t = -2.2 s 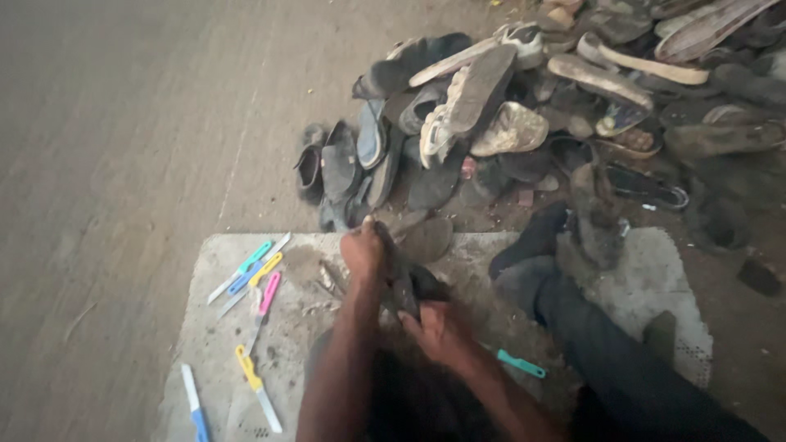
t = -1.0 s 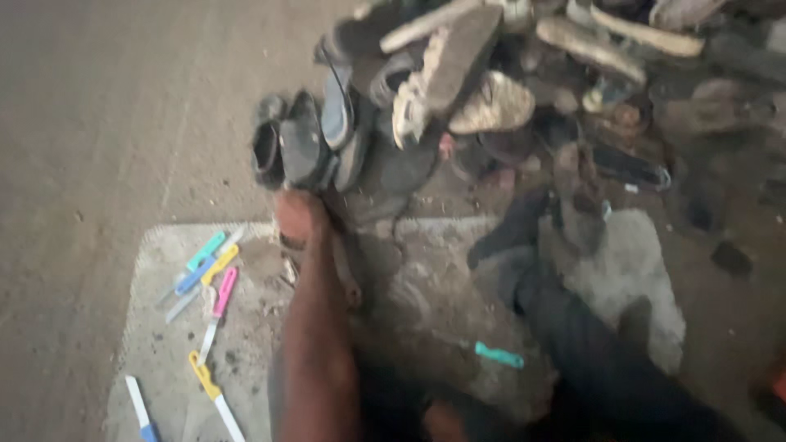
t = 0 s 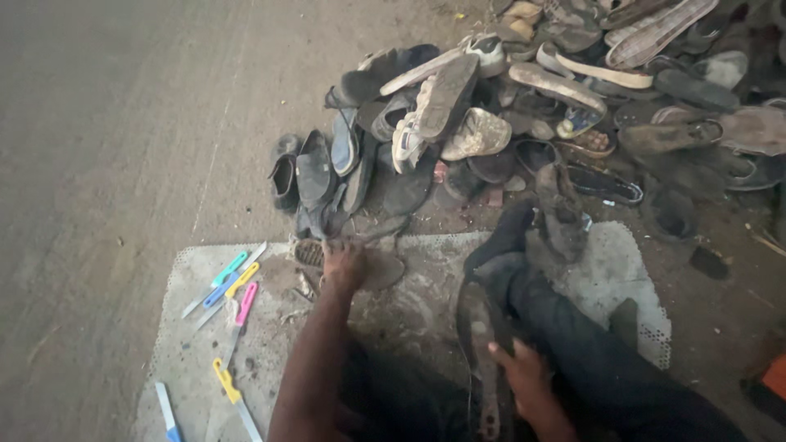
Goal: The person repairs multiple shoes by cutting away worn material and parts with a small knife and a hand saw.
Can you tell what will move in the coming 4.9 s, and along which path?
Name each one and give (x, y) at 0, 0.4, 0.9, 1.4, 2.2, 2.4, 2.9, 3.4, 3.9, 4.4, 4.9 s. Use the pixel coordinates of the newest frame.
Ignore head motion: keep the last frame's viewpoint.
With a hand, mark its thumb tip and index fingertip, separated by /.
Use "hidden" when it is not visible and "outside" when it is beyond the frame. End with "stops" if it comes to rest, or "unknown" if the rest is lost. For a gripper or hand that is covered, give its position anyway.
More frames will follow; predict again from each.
teal-handled knife: (478, 357) (478, 357) (478, 357) (468, 354) (479, 361) (485, 356) (489, 337) (493, 308) (479, 320) (480, 335) (473, 318)
long dark shoe sole: (485, 356) (469, 316) (659, 219) hidden hidden hidden hidden hidden hidden hidden hidden
brown sole with grid-pattern heel: (351, 262) (438, 280) (642, 218) hidden hidden hidden hidden hidden hidden hidden hidden
small worn sole piece: (382, 230) (382, 230) (381, 240) (386, 246) (391, 266) (415, 268) (452, 306) (457, 299) (456, 299) (455, 301) (450, 306)
left hand: (368, 254)/(361, 242) (422, 291)/(413, 290) (385, 264)/(364, 242) (386, 259)/(373, 254) (395, 264)/(377, 243) (412, 282)/(407, 261) (456, 327)/(452, 298) (455, 316)/(451, 294) (454, 312)/(449, 301) (445, 313)/(446, 301) (446, 318)/(447, 303)
right hand: (493, 345)/(490, 343) (488, 312)/(491, 315) (544, 285)/(543, 266) (482, 380)/(473, 346) (485, 356)/(479, 353) (489, 356)/(482, 351) (490, 345)/(491, 336) (495, 326)/(494, 317) (481, 334)/(485, 336) (479, 348)/(484, 345) (475, 336)/(478, 338)

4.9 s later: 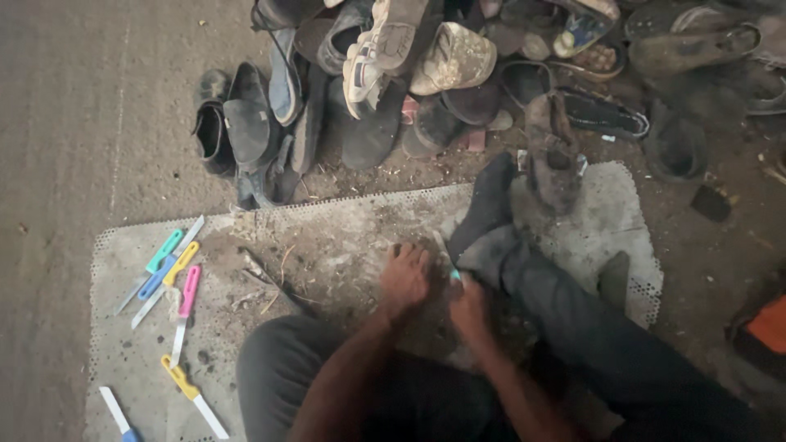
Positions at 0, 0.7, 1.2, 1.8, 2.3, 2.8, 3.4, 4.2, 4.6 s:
teal-handled knife: (454, 273) (455, 316) (459, 297) (458, 302) (460, 305) (469, 314) (455, 310) (456, 299) (452, 313)
left hand: (426, 270)/(426, 253) (425, 265)/(426, 249) (440, 264)/(428, 249) (426, 261)/(420, 248) (430, 250)/(424, 250) (438, 251)/(431, 249) (437, 252)/(429, 251) stops
right hand: (456, 287)/(460, 286) (454, 312)/(456, 309) (456, 306)/(461, 303) (454, 313)/(457, 308) (452, 317)/(456, 316) (463, 322)/(465, 320) (458, 333)/(457, 317) (455, 314)/(457, 300) (449, 324)/(452, 310)

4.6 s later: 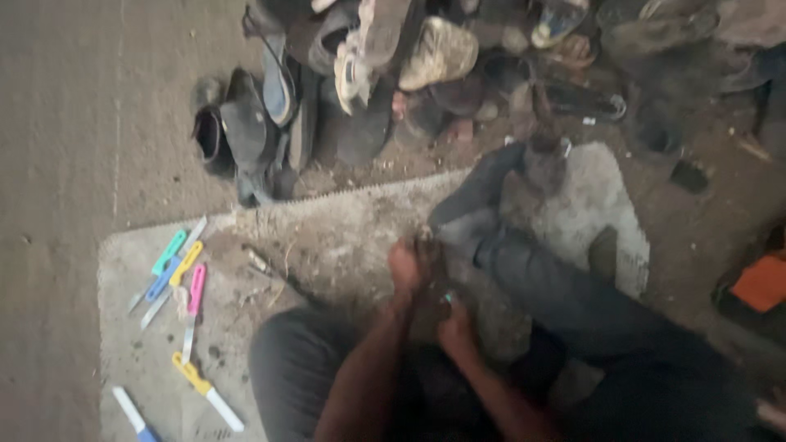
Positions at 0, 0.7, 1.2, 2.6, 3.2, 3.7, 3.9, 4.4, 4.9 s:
teal-handled knife: (447, 296) (452, 291) (465, 303) (430, 271) (427, 279) (435, 294) (435, 285) (431, 315) (447, 305)
small worn sole piece: (426, 248) (426, 243) (431, 245) (413, 244) (407, 237) (410, 236) (408, 223) (407, 237) (424, 237)
left hand: (425, 239)/(419, 237) (425, 234)/(421, 234) (440, 245)/(421, 231) (411, 228)/(412, 232) (403, 228)/(408, 230) (403, 218)/(408, 226) (403, 217)/(408, 222) (403, 218)/(410, 223) (431, 237)/(412, 222)
right hand: (446, 308)/(448, 295) (451, 305)/(452, 294) (465, 306)/(465, 301) (432, 273)/(432, 267) (425, 285)/(430, 284) (432, 300)/(434, 297) (433, 305)/(432, 295) (431, 321)/(435, 323) (448, 315)/(450, 311)

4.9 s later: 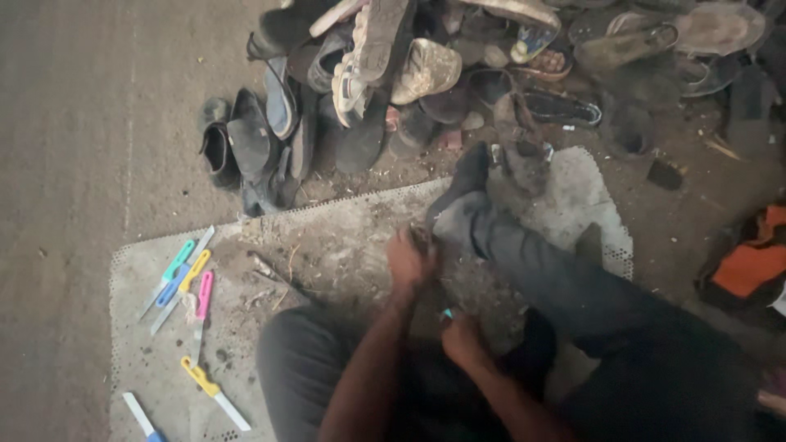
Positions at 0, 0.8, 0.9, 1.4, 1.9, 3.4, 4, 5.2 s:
teal-handled knife: (447, 313) (441, 302) (442, 300) (445, 312) (439, 290) (435, 313) (443, 307) (449, 312)
small worn sole piece: (421, 246) (411, 250) (409, 249) (410, 247) (406, 245) (411, 262) (428, 263) (430, 258)
left hand: (429, 245)/(410, 231) (419, 254)/(412, 232) (420, 254)/(412, 234) (417, 251)/(412, 231) (413, 249)/(408, 233) (423, 270)/(415, 232) (438, 263)/(422, 257) (444, 261)/(428, 250)
right hand: (448, 323)/(450, 319) (445, 312)/(442, 306) (446, 314)/(442, 305) (450, 323)/(449, 311) (443, 300)/(443, 286) (436, 320)/(443, 325) (444, 307)/(436, 316) (446, 313)/(442, 317)

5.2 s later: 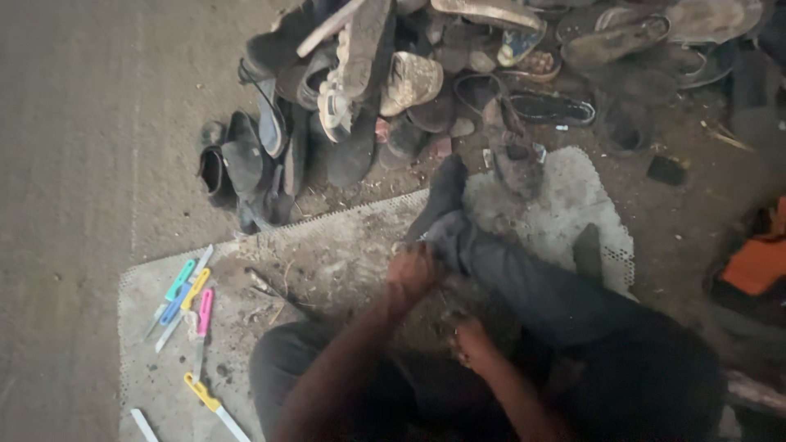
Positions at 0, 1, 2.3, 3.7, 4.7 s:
teal-handled knife: (452, 317) (448, 302) (444, 274) (449, 291) (441, 334)
small worn sole piece: (430, 263) (418, 264) (418, 271) (423, 268) (411, 270)
left hand: (444, 266)/(429, 255) (427, 259)/(423, 264) (417, 258)/(421, 263) (409, 260)/(411, 257) (390, 249)/(397, 251)
right hand: (449, 317)/(445, 322) (446, 306)/(451, 303) (447, 276)/(452, 274) (445, 291)/(449, 290) (440, 329)/(445, 328)

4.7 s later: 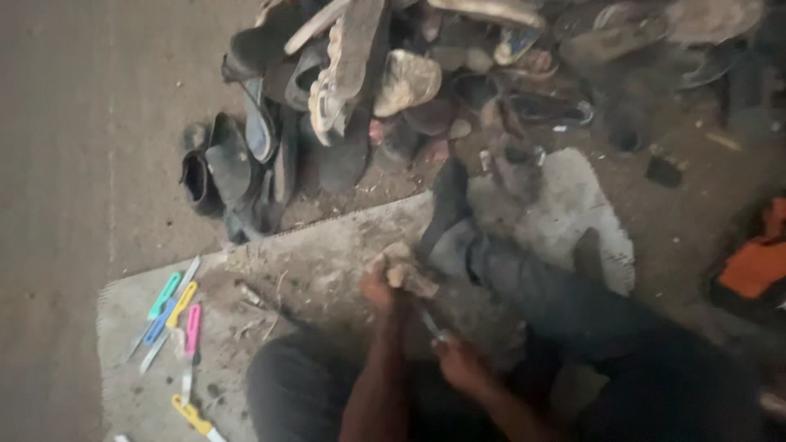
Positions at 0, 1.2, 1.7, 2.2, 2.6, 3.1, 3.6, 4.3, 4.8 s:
teal-handled knife: (440, 335) (449, 321) (453, 319) (471, 305) (438, 281) (445, 318) (434, 289) (460, 292) (430, 312)
small worn sole piece: (408, 271) (410, 267) (410, 267) (403, 272) (406, 271) (402, 282) (412, 314) (410, 272) (421, 276)
left hand: (386, 251)/(393, 253) (413, 267)/(411, 244) (413, 275)/(409, 270) (422, 285)/(420, 263) (430, 287)/(422, 261) (410, 297)/(407, 275) (420, 327)/(413, 308) (421, 287)/(416, 284) (429, 278)/(424, 275)
right hand: (439, 331)/(444, 330) (450, 327)/(450, 326) (455, 329)/(458, 327) (474, 319)/(475, 309) (444, 292)/(439, 277) (445, 314)/(445, 312) (438, 298)/(440, 291) (458, 299)/(463, 292) (431, 314)/(427, 318)

